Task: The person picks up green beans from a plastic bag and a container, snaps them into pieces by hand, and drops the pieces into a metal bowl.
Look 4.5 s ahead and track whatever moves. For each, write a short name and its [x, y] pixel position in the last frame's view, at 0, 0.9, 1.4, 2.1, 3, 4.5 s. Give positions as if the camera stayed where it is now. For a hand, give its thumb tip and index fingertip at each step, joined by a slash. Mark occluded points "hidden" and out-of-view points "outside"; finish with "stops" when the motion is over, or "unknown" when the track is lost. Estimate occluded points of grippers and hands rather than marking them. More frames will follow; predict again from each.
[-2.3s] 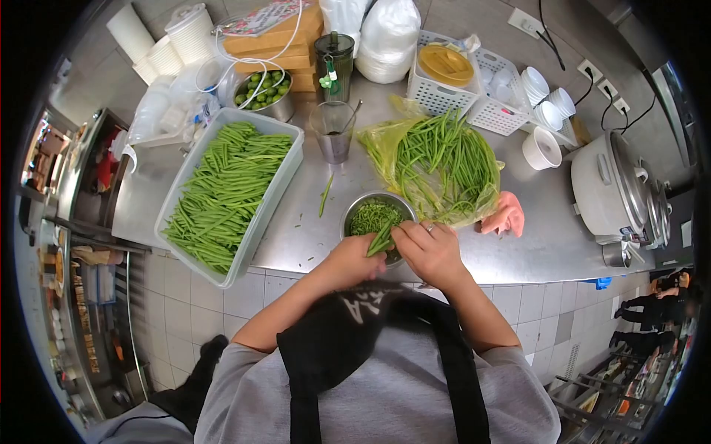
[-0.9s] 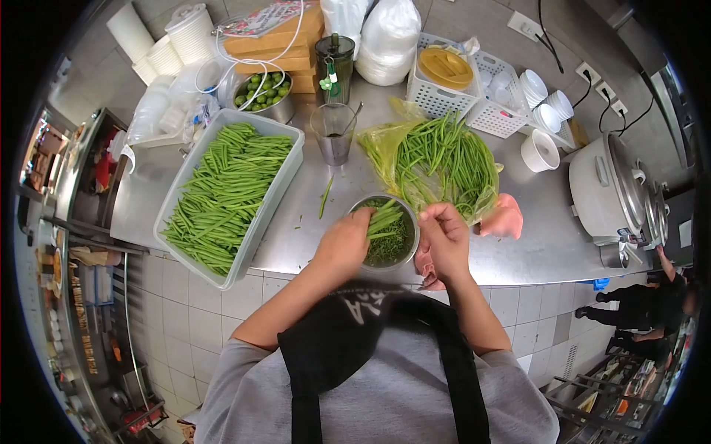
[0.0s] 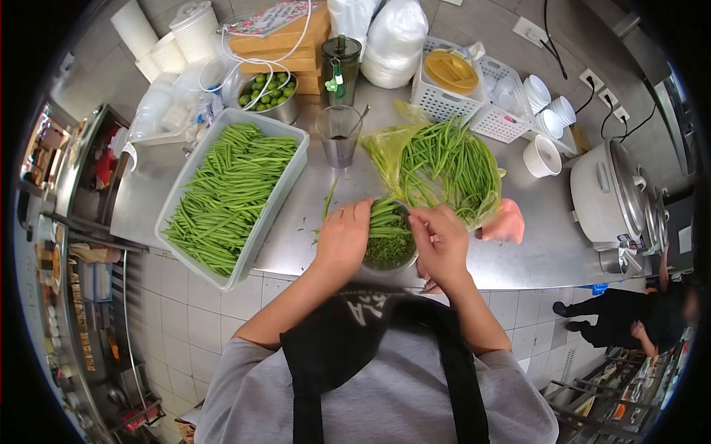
bunch of green beans: [380, 220] [353, 201] [358, 209] [346, 208] [354, 205] [352, 206]
left hand: [358, 226]/[367, 202] [368, 190]/[365, 182] [376, 203]/[371, 193] [368, 201]/[368, 197] stops
right hand: [414, 222]/[415, 212] [409, 226]/[404, 217] [405, 222]/[401, 219] [389, 233]/[388, 232] [392, 237]/[395, 229] [395, 238]/[395, 234]

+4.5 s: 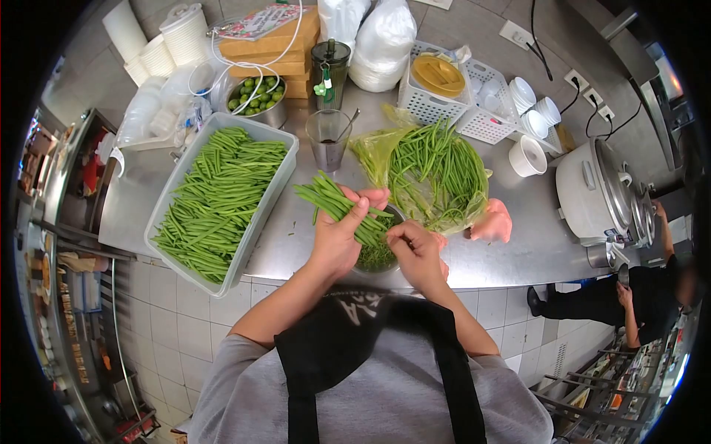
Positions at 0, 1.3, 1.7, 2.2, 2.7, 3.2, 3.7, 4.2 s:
bunch of green beans: [345, 209] [340, 203] [340, 204] [343, 205] [347, 206] [343, 205] [348, 206] [319, 199]
left hand: [364, 200]/[357, 198] [354, 189]/[348, 188] [354, 189]/[349, 188] [359, 193]/[354, 191] [365, 197]/[357, 196] [359, 191]/[353, 191] [366, 195]/[360, 194] [319, 176]/[319, 176]

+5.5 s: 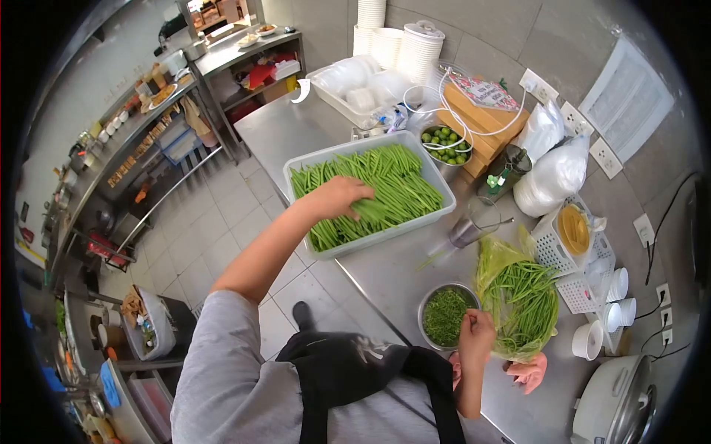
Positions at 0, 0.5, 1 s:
left hand: [356, 216]/[370, 199] [219, 189]/[222, 176] [182, 168]/[182, 164]
right hand: [468, 317]/[470, 312] [275, 221]/[267, 215] [209, 147]/[214, 147]

